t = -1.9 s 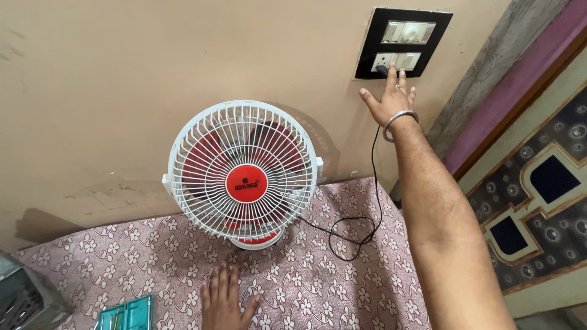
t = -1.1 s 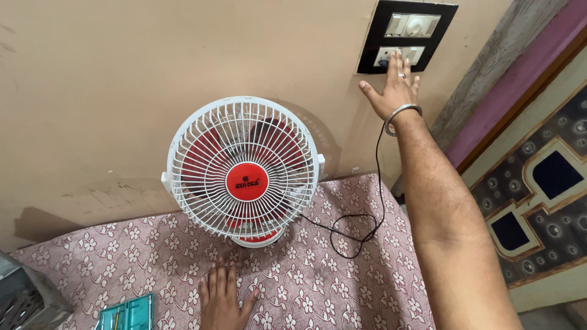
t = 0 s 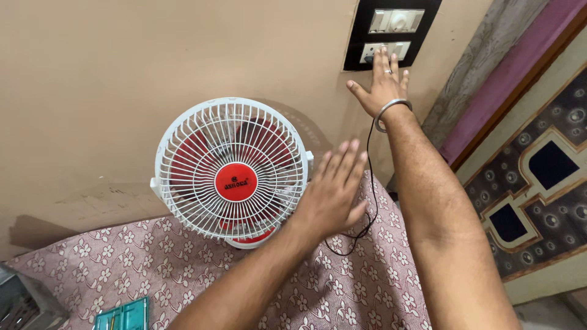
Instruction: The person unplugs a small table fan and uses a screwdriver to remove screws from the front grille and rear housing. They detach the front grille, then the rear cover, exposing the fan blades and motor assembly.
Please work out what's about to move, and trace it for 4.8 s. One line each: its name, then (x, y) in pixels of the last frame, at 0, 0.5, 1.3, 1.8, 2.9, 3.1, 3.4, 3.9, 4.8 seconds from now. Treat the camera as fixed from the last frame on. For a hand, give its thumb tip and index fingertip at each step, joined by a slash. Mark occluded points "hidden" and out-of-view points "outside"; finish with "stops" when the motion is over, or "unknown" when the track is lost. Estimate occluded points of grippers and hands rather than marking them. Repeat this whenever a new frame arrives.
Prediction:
black power cord with plug: (373, 213) (373, 213) (373, 213) (375, 204) (377, 197) (379, 196) (380, 196) (370, 203) (342, 230)
left hand: (365, 204)/(359, 154) (360, 134)/(363, 80) (367, 122)/(349, 99) (352, 109)/(356, 98) (353, 113)/(356, 103) (354, 116)/(358, 105) (356, 120)/(359, 108) (348, 130)/(352, 115) (319, 234)/(304, 223)
right hand: (348, 85)/(380, 50) (362, 84)/(377, 49) (393, 75)/(378, 77) (381, 77)/(376, 77) (380, 78)/(375, 77) (382, 81)/(376, 80) (382, 94)/(377, 91) (376, 116)/(371, 114) (316, 221)/(314, 222)

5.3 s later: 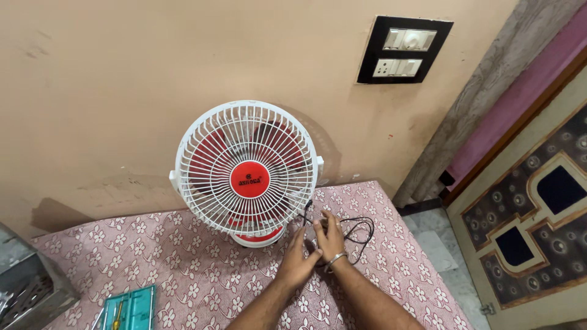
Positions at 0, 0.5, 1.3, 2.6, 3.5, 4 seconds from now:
white and red table fan: (248, 175) (248, 175) (248, 175) (247, 180) (247, 183) (248, 189)
black power cord with plug: (352, 234) (308, 284) stops
left hand: (320, 251)/(301, 227) (239, 255)/(235, 245) (174, 166)/(159, 149) (203, 172)/(182, 152) (201, 182)/(180, 159) (197, 191)/(164, 166)
right hand: (315, 221)/(323, 210) (304, 203)/(327, 175) (302, 157)/(328, 124) (293, 158)/(305, 133) (294, 167)/(310, 137) (294, 181)/(321, 145)

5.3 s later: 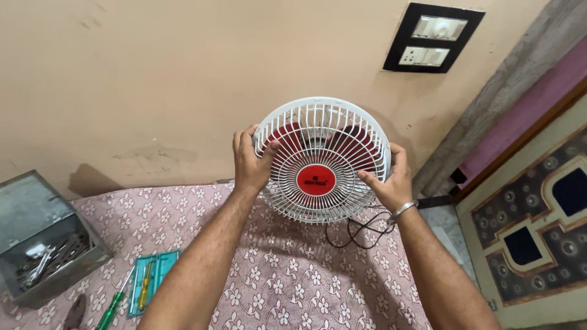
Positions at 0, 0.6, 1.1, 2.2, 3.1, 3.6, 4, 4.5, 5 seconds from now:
white and red table fan: (319, 165) (315, 166) (311, 171) (298, 167) (310, 172) (298, 179) stops
left hand: (277, 144)/(257, 127) (261, 140)/(250, 130) (243, 146)/(246, 138) (263, 135)/(239, 111) (317, 191)/(278, 141) (284, 161)/(274, 137) (277, 207)/(265, 168) (268, 247)/(245, 212) (136, 282)/(131, 261)
right hand: (358, 171)/(384, 146) (350, 180)/(383, 151) (338, 192)/(374, 157) (319, 188)/(357, 167) (335, 198)/(367, 182) (304, 225)/(330, 202) (303, 227)/(331, 202) (309, 230)/(344, 205) (309, 233)/(340, 207)

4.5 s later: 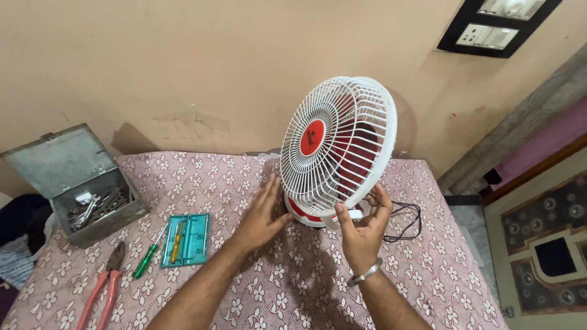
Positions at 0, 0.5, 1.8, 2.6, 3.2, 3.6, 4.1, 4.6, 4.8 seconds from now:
green-handled screwdriver: (152, 248) hidden (293, 193) (329, 186) (361, 184) (415, 154) (429, 139) (443, 110) (456, 85)
left hand: (293, 216)/(274, 179) (165, 229)/(163, 210) (294, 170)/(292, 165) (320, 153)/(326, 163) (348, 157)/(358, 158) (357, 169)/(338, 128) (356, 170)/(337, 130) (362, 161)/(339, 117) (379, 140)/(362, 86)
right hand: (339, 205)/(379, 185) (338, 208)/(373, 186) (323, 208)/(349, 190) (324, 202)/(329, 190) (354, 196)/(360, 180) (405, 163)/(417, 157) (421, 142)/(431, 137) (431, 110)/(440, 106) (452, 73)/(456, 69)

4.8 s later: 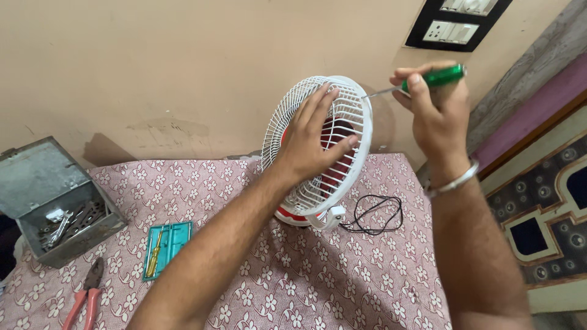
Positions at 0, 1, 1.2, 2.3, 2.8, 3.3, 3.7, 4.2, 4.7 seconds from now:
green-handled screwdriver: (411, 85) (371, 61) (367, 62) (379, 61) (409, 62) (386, 68) (365, 69) (407, 63) (379, 69)
left hand: (354, 141)/(334, 90) (355, 141)/(350, 95) (357, 142)/(348, 96) (351, 143)/(349, 98) (353, 143)/(348, 99) (350, 144)/(350, 98) (354, 146)/(351, 100) stops
right hand: (415, 74)/(419, 70) (366, 76)/(372, 65) (363, 78)/(367, 64) (371, 79)/(373, 66) (392, 72)/(397, 65) (375, 83)/(378, 69) (360, 86)/(367, 75) (390, 77)/(397, 65) (371, 85)/(377, 71)

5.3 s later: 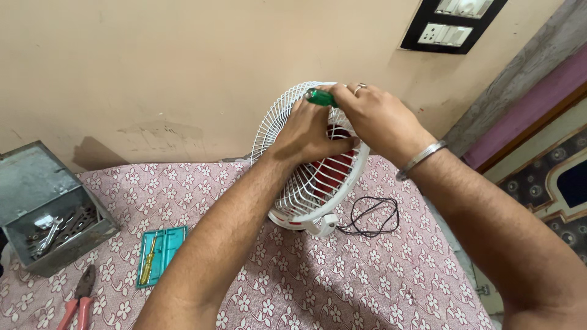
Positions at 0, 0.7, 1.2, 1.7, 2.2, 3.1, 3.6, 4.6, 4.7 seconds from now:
green-handled screwdriver: (327, 100) (392, 61) (399, 103) (381, 80) (381, 81) (401, 111) (379, 152) (389, 164) (390, 165)
left hand: (348, 145)/(342, 107) (353, 145)/(340, 87) (349, 139)/(336, 84) (349, 142)/(337, 87) (343, 142)/(337, 90) (328, 192)/(307, 129) (302, 226)/(291, 184) (283, 227)/(306, 182) (285, 227)/(311, 182)
right hand: (352, 109)/(342, 94) (378, 79)/(384, 65) (371, 106)/(388, 107) (359, 105)/(376, 91) (358, 105)/(374, 90) (373, 114)/(391, 114) (351, 152)/(368, 148) (370, 159)/(378, 160) (374, 160)/(379, 162)

